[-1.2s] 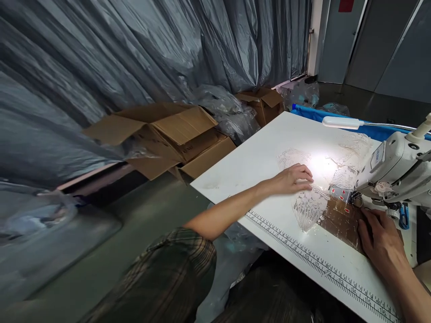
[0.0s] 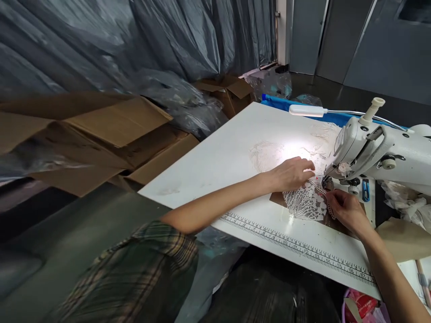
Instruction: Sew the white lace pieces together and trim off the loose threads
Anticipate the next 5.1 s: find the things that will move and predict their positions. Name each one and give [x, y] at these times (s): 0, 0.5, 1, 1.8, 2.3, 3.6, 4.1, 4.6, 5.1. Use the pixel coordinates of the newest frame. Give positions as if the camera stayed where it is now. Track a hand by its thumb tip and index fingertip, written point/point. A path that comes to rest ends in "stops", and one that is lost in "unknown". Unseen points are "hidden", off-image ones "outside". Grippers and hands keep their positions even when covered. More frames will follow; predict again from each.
white lace piece: [306, 197] [306, 195] [303, 191] [303, 192] [303, 192] [304, 191] [308, 185] [309, 182] [308, 179]
left hand: [306, 174]/[311, 177] [314, 200]/[319, 193] [315, 202]/[316, 202] [318, 199]/[312, 204] [315, 201]/[317, 203] [316, 196]/[316, 192] [315, 189]/[320, 190] stops
right hand: [325, 192]/[324, 199] [322, 198]/[320, 195] [325, 199]/[320, 200] [328, 198]/[320, 188] [333, 203]/[321, 195] [327, 209]/[315, 200] [324, 207]/[315, 195] stops

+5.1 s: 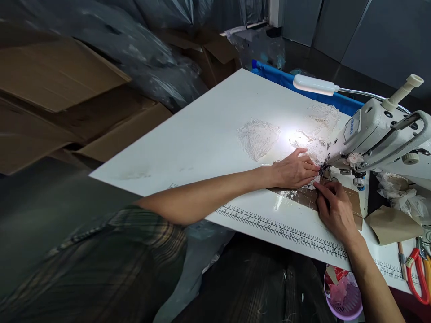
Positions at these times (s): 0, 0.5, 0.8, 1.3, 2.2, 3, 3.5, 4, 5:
white lace piece: [305, 167] [308, 163] [309, 162] [310, 158] [308, 156] [307, 147] [306, 145] [306, 144] [310, 150]
blue thread snips: [362, 181] [362, 181] [362, 181] [362, 181] [361, 178] [328, 176] [322, 170] [321, 170] hidden
left hand: [314, 177]/[319, 178] [313, 176]/[316, 179] [314, 177]/[316, 179] [316, 173]/[316, 174] [309, 181]/[308, 186] [319, 172]/[322, 162] [316, 171]/[320, 160] [315, 171]/[321, 158] [317, 167]/[314, 169]
right hand: [321, 194]/[312, 183] [320, 192]/[313, 183] [320, 192]/[313, 181] [319, 189]/[315, 177] [356, 176]/[353, 177] [328, 180]/[329, 186] [322, 172]/[326, 177] [320, 171]/[324, 174] [332, 180]/[327, 180]

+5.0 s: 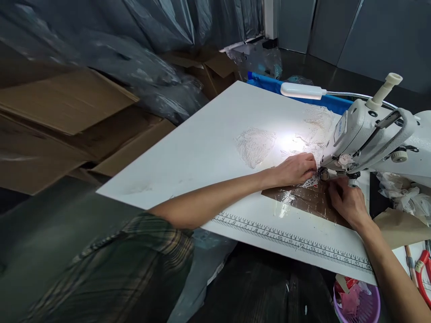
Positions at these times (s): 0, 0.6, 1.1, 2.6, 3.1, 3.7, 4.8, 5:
white lace piece: [256, 146] [256, 146] [256, 146] [256, 146] [256, 146] [256, 146] [259, 152] [277, 193]
left hand: [315, 170]/[313, 172] [313, 179]/[315, 181] [314, 178]/[312, 181] [310, 185]/[309, 184] [311, 187]/[312, 178] [312, 175]/[318, 171] [268, 165]/[264, 170] [282, 183]/[281, 177]
right hand: [331, 182]/[327, 182] [332, 185]/[326, 184] [327, 187]/[320, 180] [320, 191]/[314, 179] [332, 186]/[325, 184] [348, 198]/[346, 189] unknown

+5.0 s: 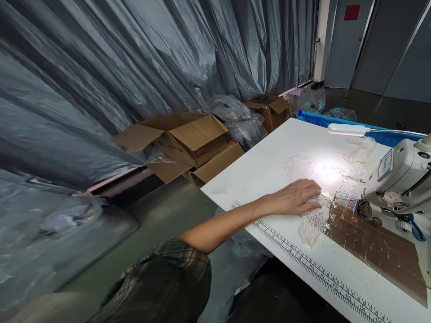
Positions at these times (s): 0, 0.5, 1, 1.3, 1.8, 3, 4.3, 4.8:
white lace piece: [314, 217] [312, 218] [325, 216] [330, 270] [329, 223] [327, 213] [339, 203] [338, 208]
left hand: [319, 208]/[319, 201] [318, 196]/[312, 196] [343, 228]/[334, 229] [347, 243]/[349, 235] [334, 200]/[338, 202] [350, 204]/[343, 205] [349, 222]/[345, 222] [350, 230]/[357, 216]

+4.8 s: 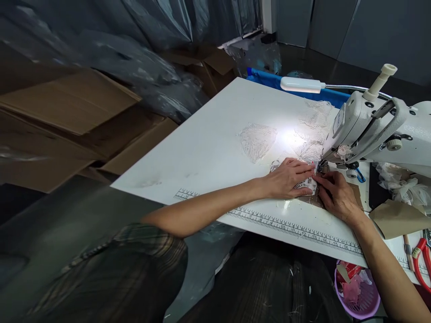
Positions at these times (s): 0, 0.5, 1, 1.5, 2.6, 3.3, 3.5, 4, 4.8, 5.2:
white lace piece: [302, 173] [304, 172] [303, 171] [303, 169] [304, 169] [304, 169] [305, 170] [305, 166] [305, 164] [306, 163]
left hand: [312, 189]/[317, 176] [303, 190]/[305, 189] [307, 189]/[306, 192] [307, 184]/[311, 184] [306, 186]/[308, 189] [311, 180]/[311, 176] [310, 182]/[313, 176] [311, 182]/[309, 178] [311, 179]/[315, 175] [309, 180]/[317, 175]
right hand: [318, 187]/[311, 176] [330, 181]/[320, 174] [319, 183]/[313, 176] [326, 193]/[313, 193] [328, 187]/[317, 181] [321, 196]/[309, 189] [320, 195]/[309, 188] [321, 193]/[309, 186] [320, 192]/[309, 182] [321, 192]/[310, 182]

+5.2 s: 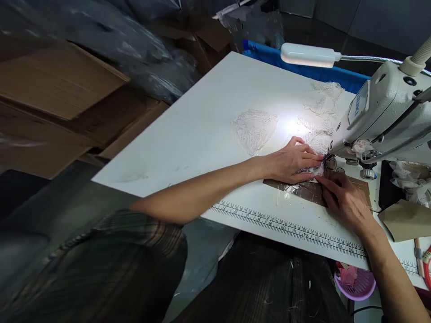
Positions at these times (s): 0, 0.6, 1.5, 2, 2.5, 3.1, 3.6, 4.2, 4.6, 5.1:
white lace piece: [310, 156] [312, 153] [312, 150] [313, 147] [312, 146] [312, 145] [314, 145] [313, 137] stops
blue thread snips: [373, 173] [373, 173] [373, 173] [373, 173] [373, 173] [373, 173] [354, 171] [335, 169] [325, 165] [325, 161]
left hand: [314, 175]/[323, 171] [315, 175]/[321, 170] [314, 174]/[319, 174] [318, 171]/[320, 166] [314, 177]/[319, 171] [318, 170]/[318, 170] [314, 166]/[316, 174] [322, 163]/[323, 153] [318, 160]/[326, 152] [319, 162]/[327, 149]
right hand: [326, 188]/[314, 177] [326, 184]/[315, 177] [325, 184]/[316, 174] [327, 182]/[321, 167] [338, 177]/[334, 170] [329, 184]/[320, 172] [360, 162]/[357, 160] [337, 172]/[335, 182] [325, 166]/[332, 171] [325, 163]/[331, 169]

